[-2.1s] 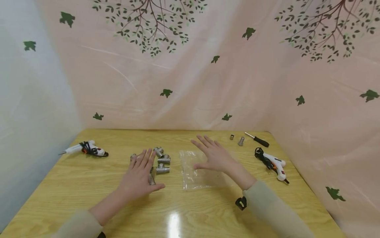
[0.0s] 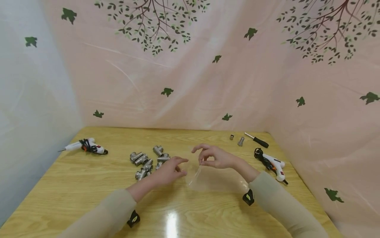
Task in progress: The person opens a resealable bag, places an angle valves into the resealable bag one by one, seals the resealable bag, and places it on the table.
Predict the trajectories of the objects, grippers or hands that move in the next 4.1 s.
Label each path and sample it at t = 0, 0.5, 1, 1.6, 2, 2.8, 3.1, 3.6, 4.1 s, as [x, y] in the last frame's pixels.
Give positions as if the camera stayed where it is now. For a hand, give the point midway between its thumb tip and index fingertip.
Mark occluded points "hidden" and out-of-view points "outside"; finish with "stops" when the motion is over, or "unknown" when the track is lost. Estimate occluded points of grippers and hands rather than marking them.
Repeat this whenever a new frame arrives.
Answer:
clear resealable plastic bag: [213, 175] [212, 171] [205, 167] [203, 166] [203, 169] [208, 171] stops
silver angle valve: [159, 167] [159, 167] hidden hidden hidden [162, 167] [162, 167] [176, 161] [191, 172]
left hand: [188, 166] [191, 163] [187, 159] [182, 163] [179, 163] [160, 169] [160, 167] [173, 161] [190, 169]
right hand: [202, 164] [203, 164] [202, 162] [199, 161] [193, 161] [194, 160] [193, 159] [190, 156] [189, 153]

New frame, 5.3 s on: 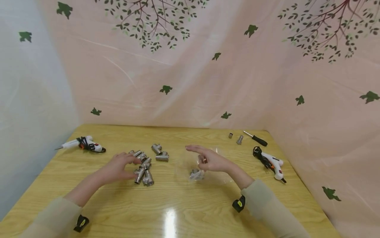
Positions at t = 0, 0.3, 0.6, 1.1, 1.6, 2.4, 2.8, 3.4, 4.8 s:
silver angle valve: [140, 175] [140, 175] [140, 174] [139, 169] [158, 158] [188, 165] [193, 170] stops
left hand: [139, 170] [137, 174] [138, 174] [138, 168] [156, 158] [187, 165] [185, 162] [165, 162] [147, 182]

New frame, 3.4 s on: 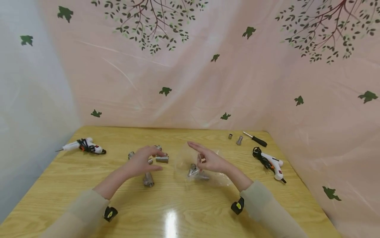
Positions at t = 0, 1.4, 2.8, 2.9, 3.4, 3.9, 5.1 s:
silver angle valve: [148, 180] [147, 183] [173, 161] [177, 163] [184, 173] stops
left hand: [165, 163] [147, 183] [172, 163] [176, 164] [184, 173] [179, 166] [137, 156]

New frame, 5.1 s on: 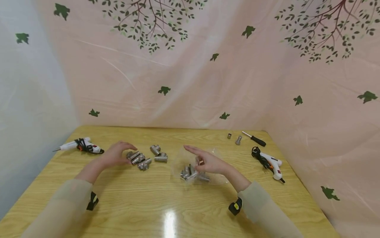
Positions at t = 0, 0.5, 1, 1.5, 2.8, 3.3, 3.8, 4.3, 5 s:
silver angle valve: [132, 155] [133, 157] [130, 155] [134, 147] [187, 170] [189, 172] hidden hidden hidden
left hand: [135, 156] [132, 157] [129, 154] [132, 146] [185, 170] [186, 170] [169, 158] [146, 153] [139, 159]

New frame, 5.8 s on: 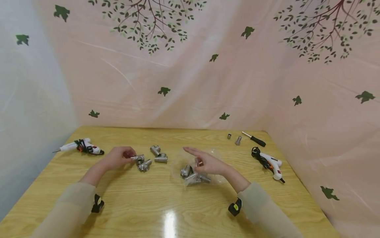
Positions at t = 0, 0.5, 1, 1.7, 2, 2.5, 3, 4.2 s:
silver angle valve: [138, 158] [142, 152] [158, 152] [186, 172] [187, 174] hidden hidden hidden
left hand: [136, 158] [139, 151] [155, 152] [183, 170] [184, 172] [178, 164] [158, 157] [145, 165]

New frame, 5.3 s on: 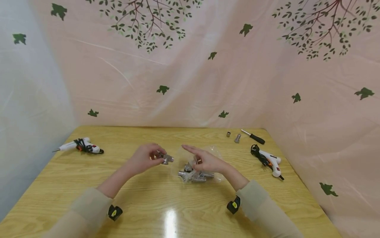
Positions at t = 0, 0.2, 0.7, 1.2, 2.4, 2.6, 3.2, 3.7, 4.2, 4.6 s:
silver angle valve: [167, 159] [173, 161] [186, 169] [188, 170] hidden hidden hidden hidden hidden hidden
silver angle valve: [154, 149] [154, 149] [154, 149] [154, 149] [154, 149] [155, 148] [154, 149] [150, 147] [156, 150] [168, 155]
left hand: [165, 158] [173, 161] [184, 168] [186, 166] [156, 147] [155, 149] [152, 149] [149, 146] [153, 150] [164, 156]

